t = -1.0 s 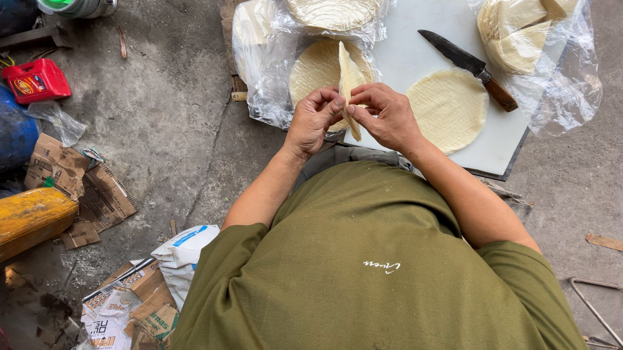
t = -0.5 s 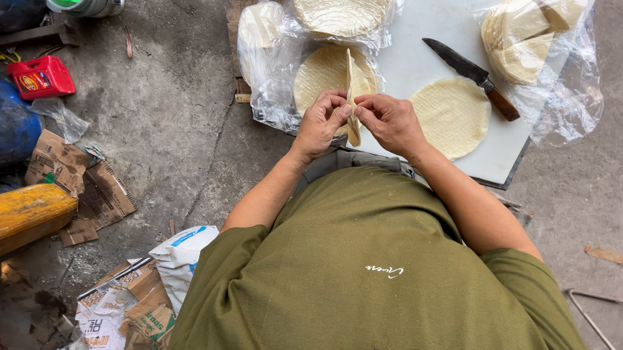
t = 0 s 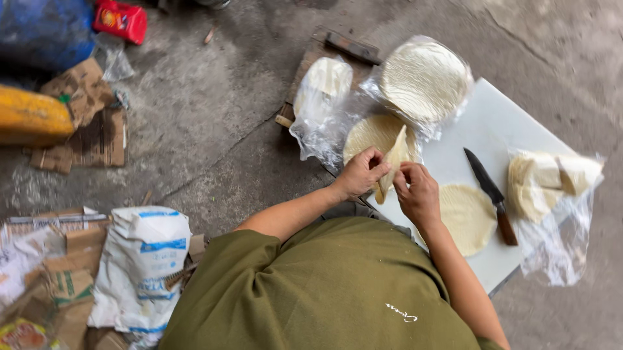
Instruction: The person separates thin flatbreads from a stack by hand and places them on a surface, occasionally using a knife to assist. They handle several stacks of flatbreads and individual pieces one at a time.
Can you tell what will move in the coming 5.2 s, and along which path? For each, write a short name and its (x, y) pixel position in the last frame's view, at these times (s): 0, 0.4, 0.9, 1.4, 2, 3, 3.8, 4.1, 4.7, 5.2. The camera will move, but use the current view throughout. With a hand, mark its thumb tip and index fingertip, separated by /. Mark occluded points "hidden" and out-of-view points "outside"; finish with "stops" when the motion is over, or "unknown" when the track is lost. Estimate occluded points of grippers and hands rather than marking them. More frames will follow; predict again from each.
small stack of round flatbreads: (392, 163) (393, 158) (402, 163) (407, 157) (413, 175) (386, 150) (367, 129) (366, 132) (365, 137) (369, 137)
single thin round flatbread: hidden hidden hidden hidden hidden (423, 155) (491, 211) (509, 221) (459, 210) (456, 210)
left hand: (390, 168)/(383, 167) (399, 170)/(390, 154) (395, 173)/(400, 146) (417, 172)/(405, 143) (408, 178)/(415, 147) (363, 146)/(374, 134) (346, 118)/(355, 109) (346, 117)/(358, 107) (345, 126)/(357, 114) (349, 127)/(359, 115)
right hand: (396, 173)/(400, 173) (397, 166)/(401, 165) (415, 157)/(417, 157) (414, 157)/(417, 158) (419, 163)/(426, 149) (437, 149)/(429, 151) (514, 219)/(508, 219) (490, 220)/(495, 219) (426, 207)/(437, 212) (477, 237)/(485, 241)

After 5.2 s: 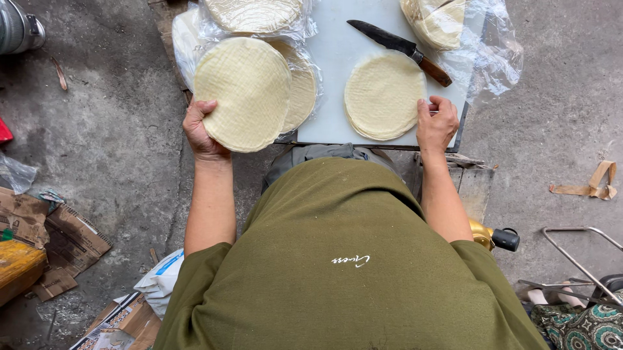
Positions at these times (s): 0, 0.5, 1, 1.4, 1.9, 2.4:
small stack of round flatbreads: (242, 94) (248, 94) (259, 95) (289, 99) (299, 98) (296, 101)
left hand: (211, 104)/(214, 76) (217, 102)/(222, 77) (234, 101)/(238, 77) (272, 89)/(283, 76) (301, 108)/(295, 81) (302, 115)/(293, 85)
right hand: (423, 102)/(432, 100) (420, 106)/(426, 109) (391, 93)/(398, 91) (291, 115)/(292, 105) (301, 111)/(309, 108) (304, 113)/(304, 111)

